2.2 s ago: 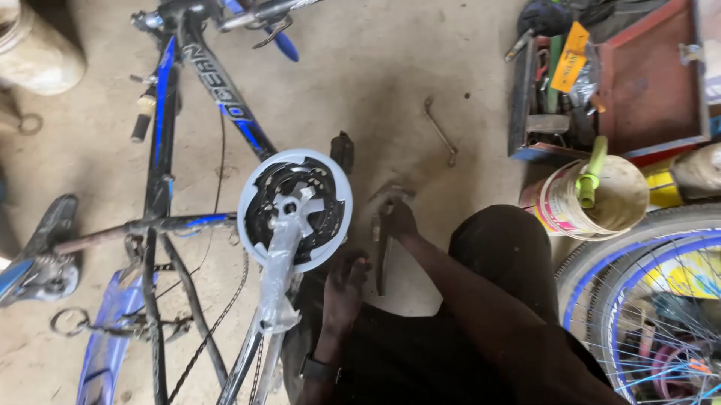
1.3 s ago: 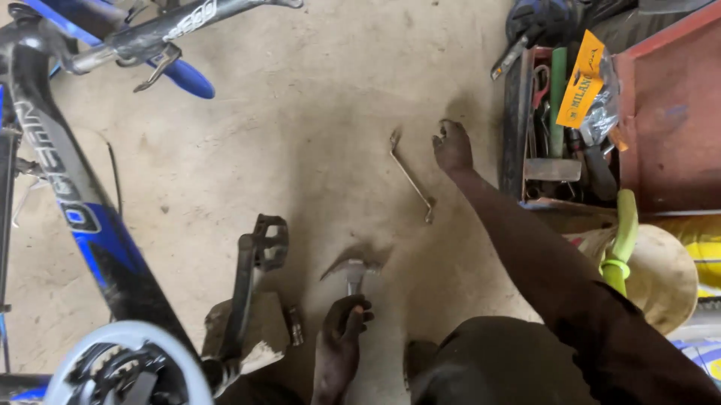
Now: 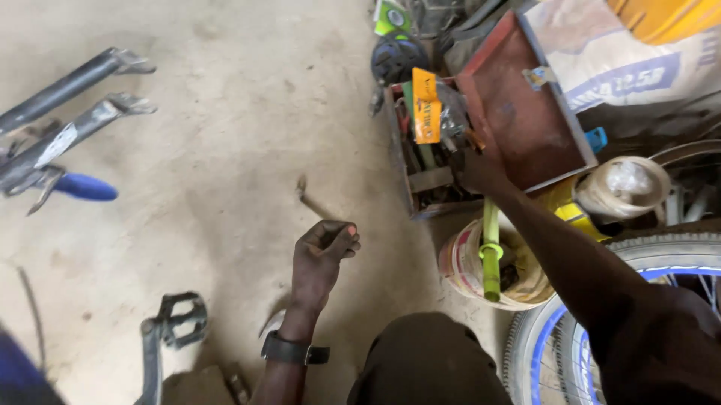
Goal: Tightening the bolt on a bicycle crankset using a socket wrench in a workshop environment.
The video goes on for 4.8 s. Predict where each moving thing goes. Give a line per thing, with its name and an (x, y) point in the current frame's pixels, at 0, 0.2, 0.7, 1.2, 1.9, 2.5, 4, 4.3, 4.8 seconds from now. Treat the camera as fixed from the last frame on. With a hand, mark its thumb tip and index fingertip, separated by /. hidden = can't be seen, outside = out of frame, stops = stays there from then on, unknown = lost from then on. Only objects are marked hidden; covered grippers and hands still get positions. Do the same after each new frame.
ratchet socket wrench: hidden hidden (383, 166) (249, 320) (267, 396) stops
small crank bolt: (353, 233) (337, 244) (305, 243) outside outside outside outside outside outside
plastic packet with orange label: (436, 109) (436, 109) (473, 178) hidden hidden hidden hidden hidden hidden
left hand: (354, 228)/(354, 230) (339, 234)/(335, 228) (318, 223)/(324, 215) outside outside outside outside outside outside
right hand: (461, 171)/(461, 163) (446, 155)/(448, 154) (417, 221)/(398, 220) (247, 387)/(267, 382) outside outside outside outside outside

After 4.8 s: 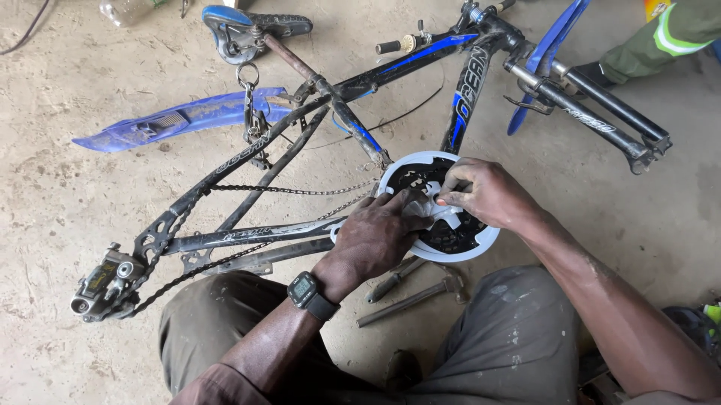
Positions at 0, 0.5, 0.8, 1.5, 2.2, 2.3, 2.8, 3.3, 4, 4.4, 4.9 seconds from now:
left hand: (417, 234)/(425, 229) (420, 237)/(424, 229) (418, 235)/(426, 230) (422, 237)/(426, 230) (424, 235)/(427, 231) (425, 236)/(426, 231) (429, 234)/(430, 231) stops

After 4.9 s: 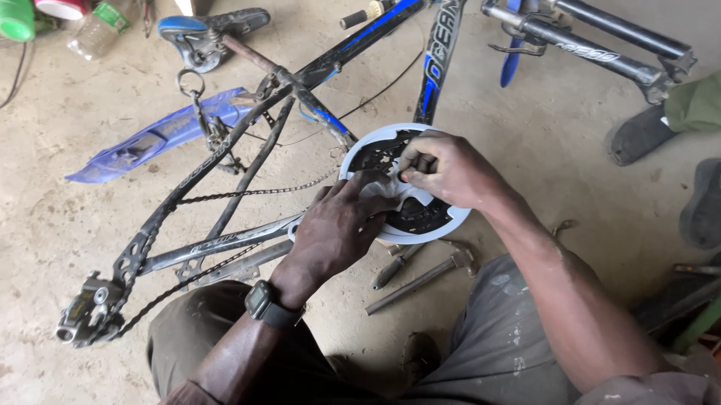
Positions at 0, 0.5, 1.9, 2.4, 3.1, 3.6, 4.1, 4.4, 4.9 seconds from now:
ratchet socket wrench: (394, 266) (394, 266) (394, 266) (394, 266) (407, 264) (500, 153) (466, 116) (461, 122) (475, 141)
left hand: (389, 218)/(388, 214) (390, 220)/(389, 217) (390, 216)/(393, 214) (380, 214)/(389, 212) (381, 212)/(390, 198) (384, 210)/(396, 191) (408, 179)/(397, 157) (404, 183)/(399, 158) (405, 170)/(407, 143)
right hand: (407, 177)/(405, 169) (407, 174)/(409, 172) (407, 174)/(411, 174) (372, 318)/(374, 320) (363, 299)/(357, 285) (600, 51)/(576, 45) (556, 48)/(532, 65) (526, 64)/(508, 71) (552, 91)/(538, 94)

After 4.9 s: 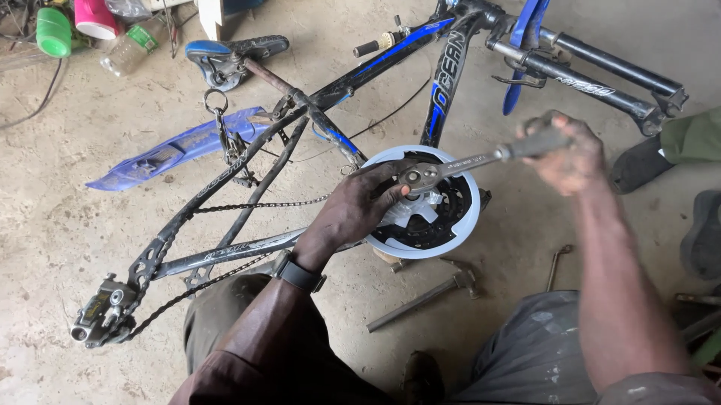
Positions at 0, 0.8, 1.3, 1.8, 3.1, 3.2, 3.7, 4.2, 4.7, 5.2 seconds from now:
ratchet socket wrench: (479, 161) (465, 259) (427, 187) (443, 187) (460, 220) (469, 232) (438, 156) (422, 138) (453, 196) (461, 164)
left hand: (415, 184)/(417, 159) (398, 192)/(400, 170) (415, 216)/(404, 164) (411, 201)/(407, 168) (386, 215)/(384, 191) (387, 213)/(385, 188) (387, 213)/(383, 183) stops
right hand: (551, 117)/(538, 120) (408, 205)/(407, 170) (429, 196)/(419, 165) (432, 177)/(418, 173) (404, 204)/(428, 192) (397, 197)/(423, 197) (407, 201)/(401, 171) (426, 206)/(393, 182) (385, 198)/(404, 187) (413, 200)/(419, 181)

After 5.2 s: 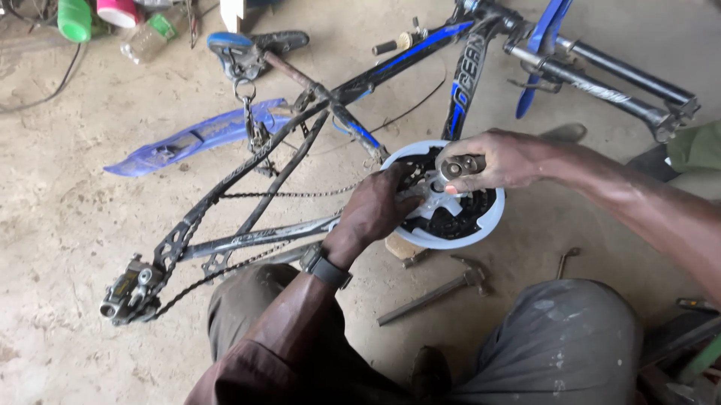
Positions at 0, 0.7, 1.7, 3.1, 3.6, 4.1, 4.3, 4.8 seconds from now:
ratchet socket wrench: (501, 154) (456, 119) (474, 127) (455, 232) (447, 234) (364, 198) (374, 217) (488, 216)
crankset with pale chain guard and wrapped arm: (443, 195) (443, 195) (443, 195) (443, 195) (443, 195) (447, 193) (445, 194) (449, 168)
left hand: (421, 203)/(414, 173) (421, 202)/(411, 171) (422, 200)/(409, 165) (472, 210)/(435, 229) (436, 301)/(418, 302) (324, 211)/(298, 223) (337, 231)/(313, 258) (312, 269)/(347, 307)
right hand: (446, 189)/(450, 173) (450, 189)/(421, 171) (454, 188)/(424, 169) (430, 140)/(444, 161) (443, 141)/(445, 151) (441, 151)/(448, 163) (437, 157)/(459, 170) (455, 120)/(471, 122)

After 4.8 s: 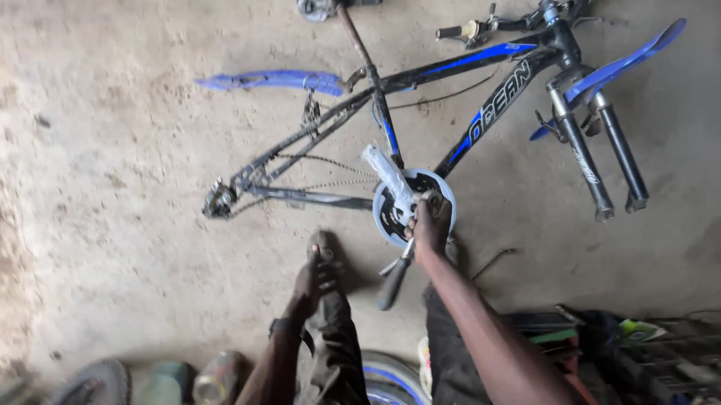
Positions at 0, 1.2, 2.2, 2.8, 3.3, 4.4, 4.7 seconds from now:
ratchet socket wrench: (403, 259) (447, 199) (443, 220) (465, 226) (470, 237) (473, 237) (467, 223)
left hand: (315, 244)/(328, 258) (436, 249)/(433, 248) (410, 229)/(413, 242) (404, 230)/(397, 230) (430, 236)/(424, 242) (409, 235)/(391, 236) (425, 240)/(420, 254)
right hand: (416, 201)/(426, 202) (421, 222)/(411, 205) (411, 222)/(417, 209) (426, 208)/(429, 197) (439, 205)/(442, 204) (441, 207)/(445, 210) (434, 212)/(436, 207)

